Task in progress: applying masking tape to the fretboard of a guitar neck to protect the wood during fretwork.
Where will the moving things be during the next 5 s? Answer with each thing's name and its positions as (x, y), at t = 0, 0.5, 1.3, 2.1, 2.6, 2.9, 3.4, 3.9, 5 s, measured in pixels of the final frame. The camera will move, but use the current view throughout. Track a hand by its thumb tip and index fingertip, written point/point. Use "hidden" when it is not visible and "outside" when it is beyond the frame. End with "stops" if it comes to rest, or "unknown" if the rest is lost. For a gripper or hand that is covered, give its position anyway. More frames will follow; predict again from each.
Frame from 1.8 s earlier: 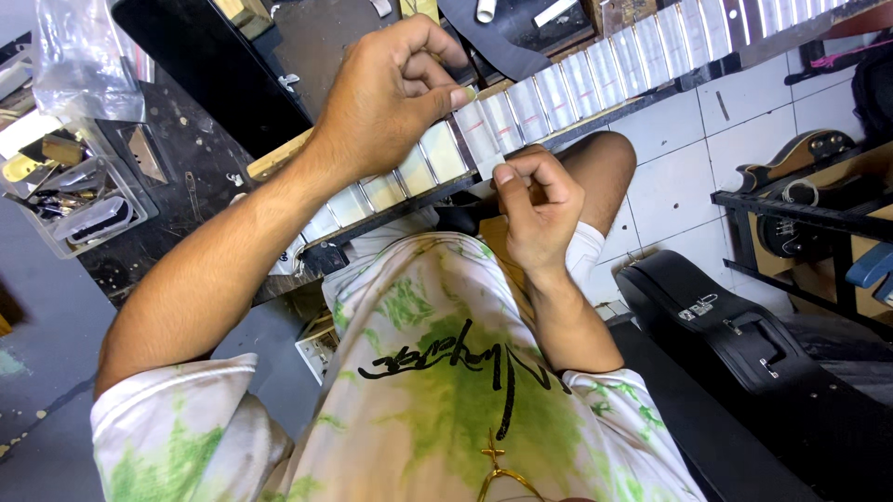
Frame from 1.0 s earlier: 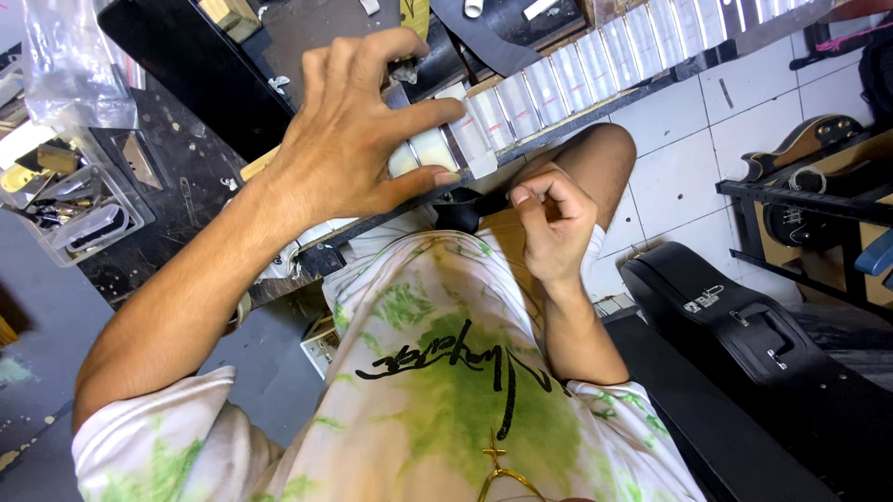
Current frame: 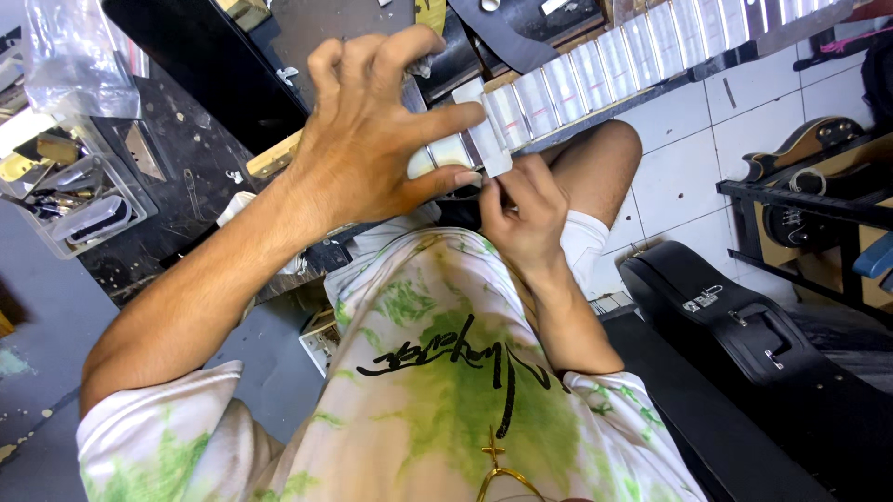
thin steel cutter blade: (484, 184) (469, 183) (506, 213) (492, 124) (476, 114) (467, 110) (493, 148) (539, 196) (513, 167)
short strip of masking tape: (484, 128) (483, 125) (476, 126) (497, 115) (485, 113) (485, 112) (496, 118) hidden (471, 107)
left hand: (478, 173)/(476, 122) (477, 199)/(491, 161) (479, 139)/(469, 50) (482, 82)/(490, 49) (478, 71)/(483, 53) (479, 70)/(470, 75) (486, 67)/(461, 99) (492, 126)/(494, 87) (482, 132)/(460, 169)
right hand: (498, 173)/(490, 180) (490, 180)/(480, 179) (524, 203)/(519, 203) (505, 145)/(507, 127) (493, 136)/(485, 125) (480, 142)/(468, 125) (514, 178)/(491, 166) (548, 214)/(548, 204) (532, 185)/(529, 179)

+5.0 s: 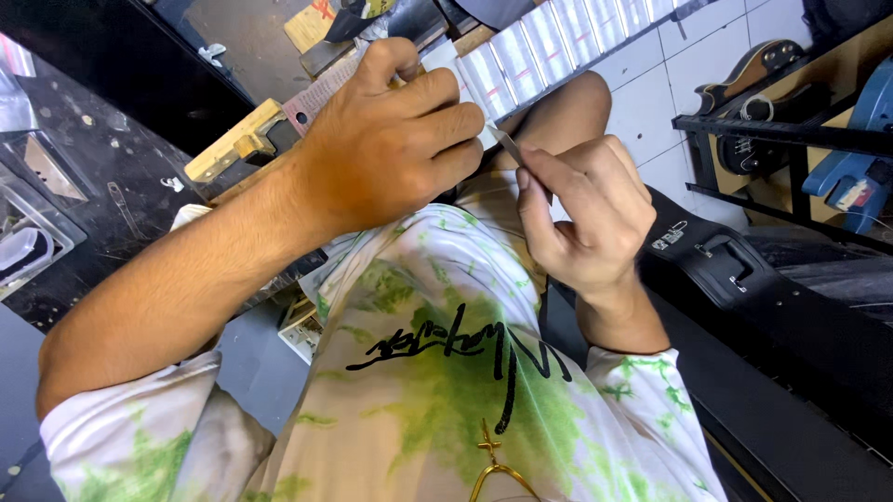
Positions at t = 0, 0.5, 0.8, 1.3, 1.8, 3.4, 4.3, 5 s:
thin steel cutter blade: (507, 144) (499, 144) (498, 139) (505, 165) (529, 169) (498, 134) (468, 137) hidden
left hand: (469, 108)/(446, 151) (471, 107)/(452, 148) (472, 109)/(451, 150) (475, 123)/(448, 153) (468, 102)/(454, 132) outside/(383, 52) (399, 146)/(413, 124) (467, 261)/(477, 258)
right hand: (530, 161)/(526, 155) (512, 164)/(513, 153) (512, 160)/(513, 146) (524, 178)/(517, 174) (548, 175)/(537, 172) (511, 145)/(510, 134) (478, 141)/(488, 123) (546, 161)/(555, 133)

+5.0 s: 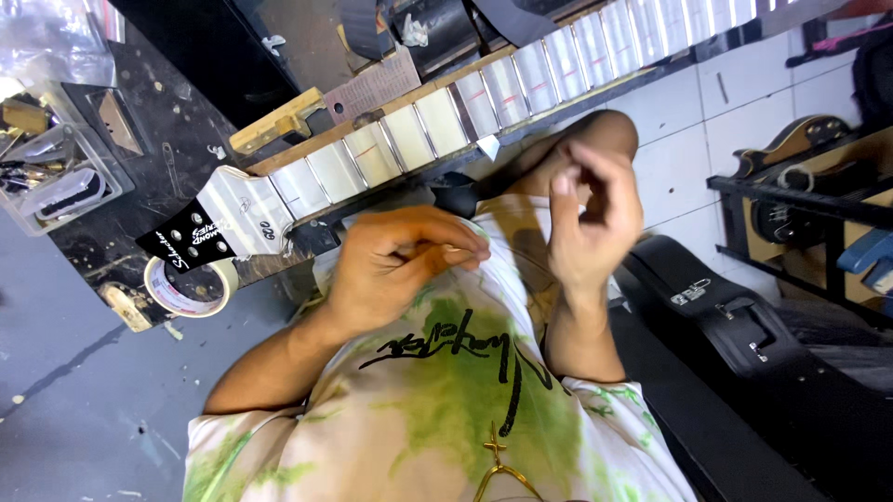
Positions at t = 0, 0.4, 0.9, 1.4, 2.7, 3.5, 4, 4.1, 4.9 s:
roll of masking tape: (188, 283) (188, 283) (188, 283) (188, 283) (304, 261) (514, 203) (509, 243) (512, 238) (487, 199)
left hand: (467, 249)/(476, 247) (465, 265)/(470, 275) (436, 306)/(415, 326) (236, 322)/(258, 333) (314, 320)/(306, 320) (501, 237)/(484, 216) (441, 59)/(434, 74) (445, 61)/(435, 70) (445, 47)/(418, 63)
right hand: (557, 171)/(569, 148) (479, 282)/(468, 264) (420, 311)/(428, 297) (332, 315)/(371, 311) (317, 333)/(321, 310) (487, 271)/(508, 253) (495, 252)/(501, 221) (497, 240)/(503, 212) (507, 233)/(502, 215)

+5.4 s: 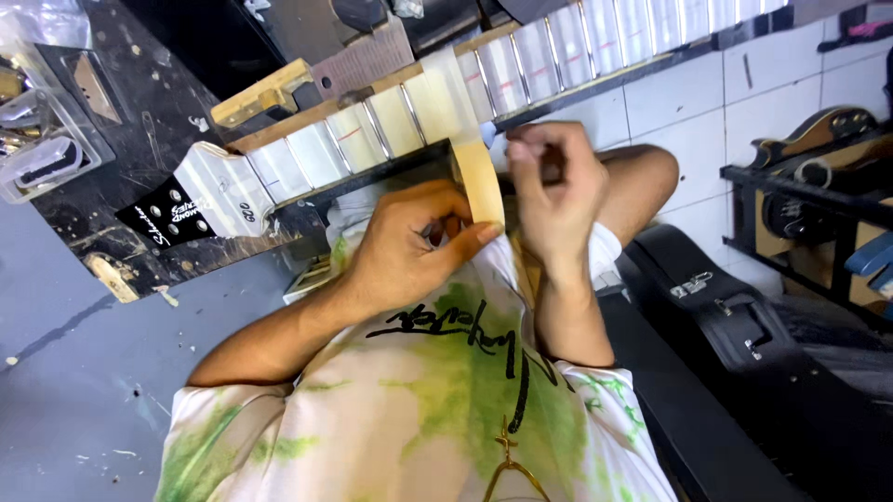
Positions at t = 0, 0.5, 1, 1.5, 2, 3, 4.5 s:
roll of masking tape: (477, 188) (471, 179) (473, 182) (493, 234) (382, 226) (345, 92) (363, 81)
thin steel cutter blade: hidden (562, 145) (494, 143) (546, 151) (544, 144) (539, 131) (472, 201)
left hand: (497, 225)/(475, 232) (496, 220)/(474, 228) (499, 218)/(475, 234) (516, 270)/(478, 274) (404, 288)/(391, 277) (443, 172)/(388, 154) (447, 142)/(403, 154)
right hand: (515, 143)/(526, 139) (607, 147)/(594, 146) (530, 163)/(519, 142) (596, 147)/(581, 154) (536, 79)/(535, 75) (564, 150)/(569, 146) (505, 237)/(488, 204)

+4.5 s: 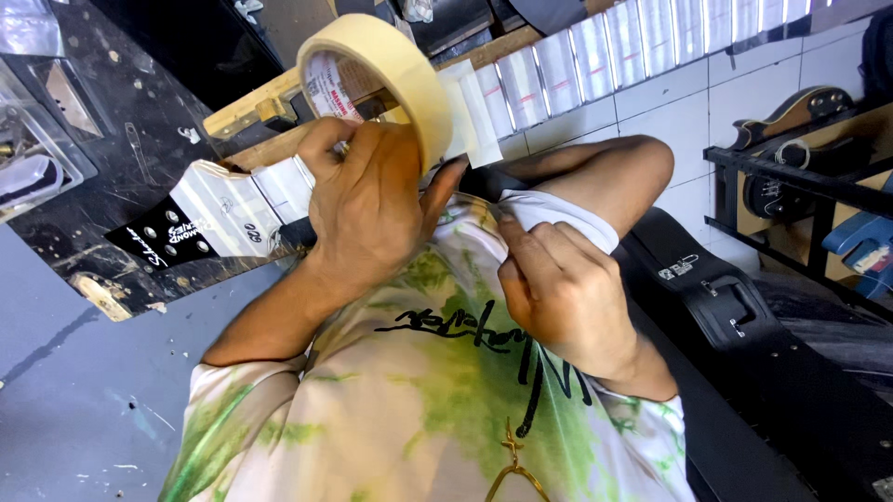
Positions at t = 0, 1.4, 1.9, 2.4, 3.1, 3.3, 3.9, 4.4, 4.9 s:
roll of masking tape: (374, 95) (403, 98) (393, 79) (306, 38) (317, 72) (326, 73) (322, 79) stops
thin steel cutter blade: (484, 211) (502, 199) (493, 193) (506, 152) (501, 137) (540, 148) hidden hidden hidden
short strip of masking tape: (470, 114) (470, 114) (470, 114) (470, 114) (470, 114) (470, 114) (419, 133) (460, 210) (495, 241)
left hand: (460, 153)/(414, 167) (451, 154)/(432, 154) (451, 143)/(431, 132) outside (365, 68)/(322, 28) (361, 83)/(332, 47) (387, 149)/(374, 110) (432, 231)/(440, 212) (466, 246)/(486, 261)
right hand: (519, 246)/(501, 214) (556, 218)/(530, 204) (544, 209)/(515, 193) (494, 162)/(494, 131) (496, 160)/(508, 121) (529, 153)/(531, 128) (489, 145)/(469, 60) (500, 243)/(501, 159) (503, 230)/(514, 207)

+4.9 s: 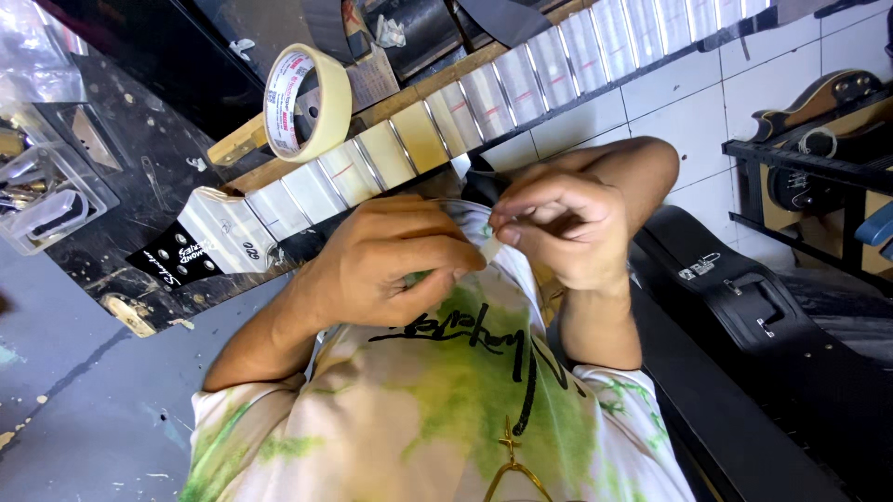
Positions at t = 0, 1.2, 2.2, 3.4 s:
left hand: (454, 250)/(475, 264) (424, 173)/(396, 170) (454, 158)/(470, 167) (481, 156)/(493, 191)
right hand: (498, 234)/(506, 211) (499, 155)/(507, 148) (514, 143)/(521, 154) (540, 131)/(518, 135)

